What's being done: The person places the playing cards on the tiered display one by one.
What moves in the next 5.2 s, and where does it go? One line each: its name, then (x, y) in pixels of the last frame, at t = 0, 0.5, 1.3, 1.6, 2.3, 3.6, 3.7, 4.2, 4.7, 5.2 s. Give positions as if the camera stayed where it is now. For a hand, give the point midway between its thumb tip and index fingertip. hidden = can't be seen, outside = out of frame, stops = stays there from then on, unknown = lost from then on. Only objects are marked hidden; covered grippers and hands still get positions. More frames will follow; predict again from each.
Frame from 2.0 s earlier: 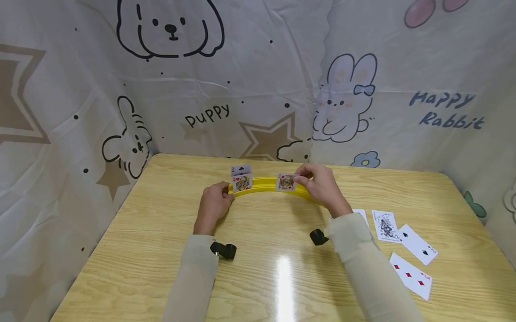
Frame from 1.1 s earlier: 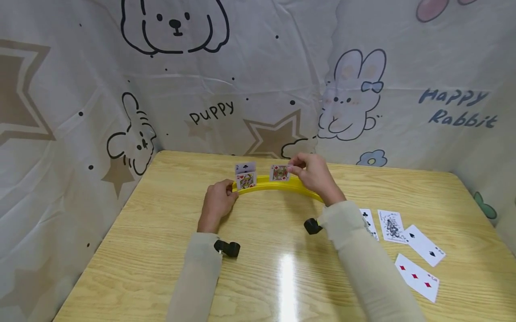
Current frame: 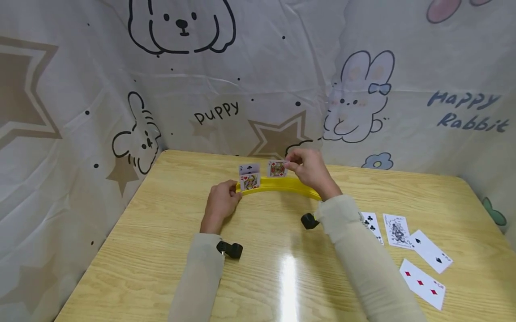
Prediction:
right hand: (284, 164) (284, 164) (282, 164) (281, 165) (283, 167) (316, 182) (318, 183) (333, 188) (347, 195) (356, 202)

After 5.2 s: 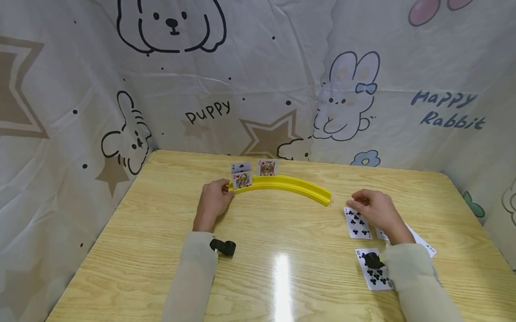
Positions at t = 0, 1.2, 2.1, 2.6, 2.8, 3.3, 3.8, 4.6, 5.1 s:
right hand: (345, 198) (354, 208) (353, 211) (353, 213) (353, 213) (353, 212) (354, 208) (356, 203) (354, 200)

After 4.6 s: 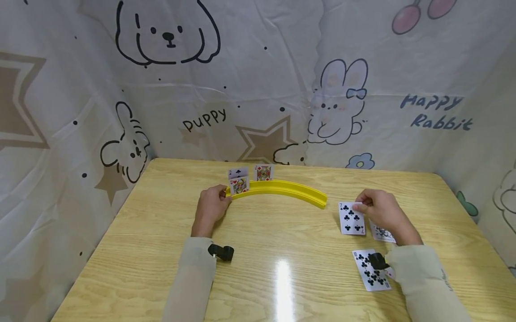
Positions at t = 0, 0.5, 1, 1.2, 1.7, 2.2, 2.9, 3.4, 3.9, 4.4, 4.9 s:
seven of clubs card: (352, 218) (347, 213) (345, 210) (343, 208) (336, 204) (326, 200) (316, 193) (309, 191) (301, 188) (296, 187) (288, 186)
right hand: (351, 204) (349, 201) (347, 198) (345, 197) (339, 194) (330, 190) (320, 184) (313, 182) (306, 179) (300, 179) (292, 178)

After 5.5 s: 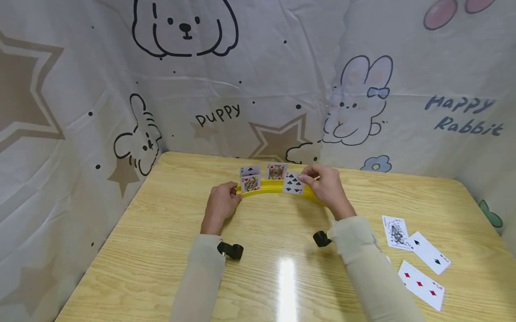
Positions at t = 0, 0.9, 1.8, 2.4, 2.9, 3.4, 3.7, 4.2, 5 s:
seven of clubs card: (293, 183) (281, 182) (275, 180) stops
right hand: (299, 176) (287, 175) (281, 174) (280, 175) (280, 176) (288, 179) (294, 181) (310, 186) (336, 201)

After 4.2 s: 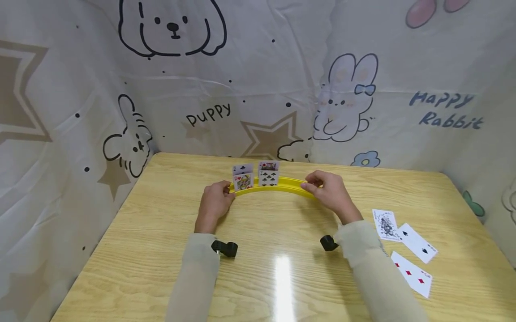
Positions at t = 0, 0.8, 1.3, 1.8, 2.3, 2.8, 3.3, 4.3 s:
right hand: (302, 183) (327, 196) (337, 202) (345, 211) (355, 222) (362, 232) (370, 244) (371, 251)

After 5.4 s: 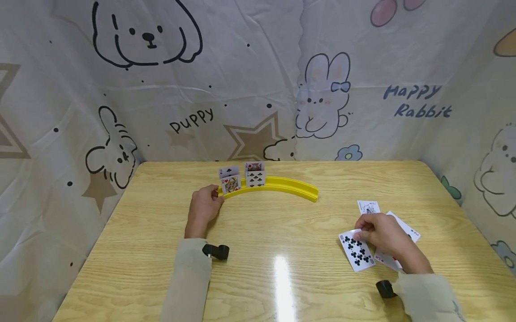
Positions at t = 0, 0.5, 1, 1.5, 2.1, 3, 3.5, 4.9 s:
ten of clubs card: (357, 250) (345, 242) (334, 225) (325, 213) (314, 198) (305, 190) (300, 185) (287, 175)
right hand: (351, 232) (343, 224) (337, 214) (331, 204) (320, 191) (312, 183) (307, 179) (294, 170)

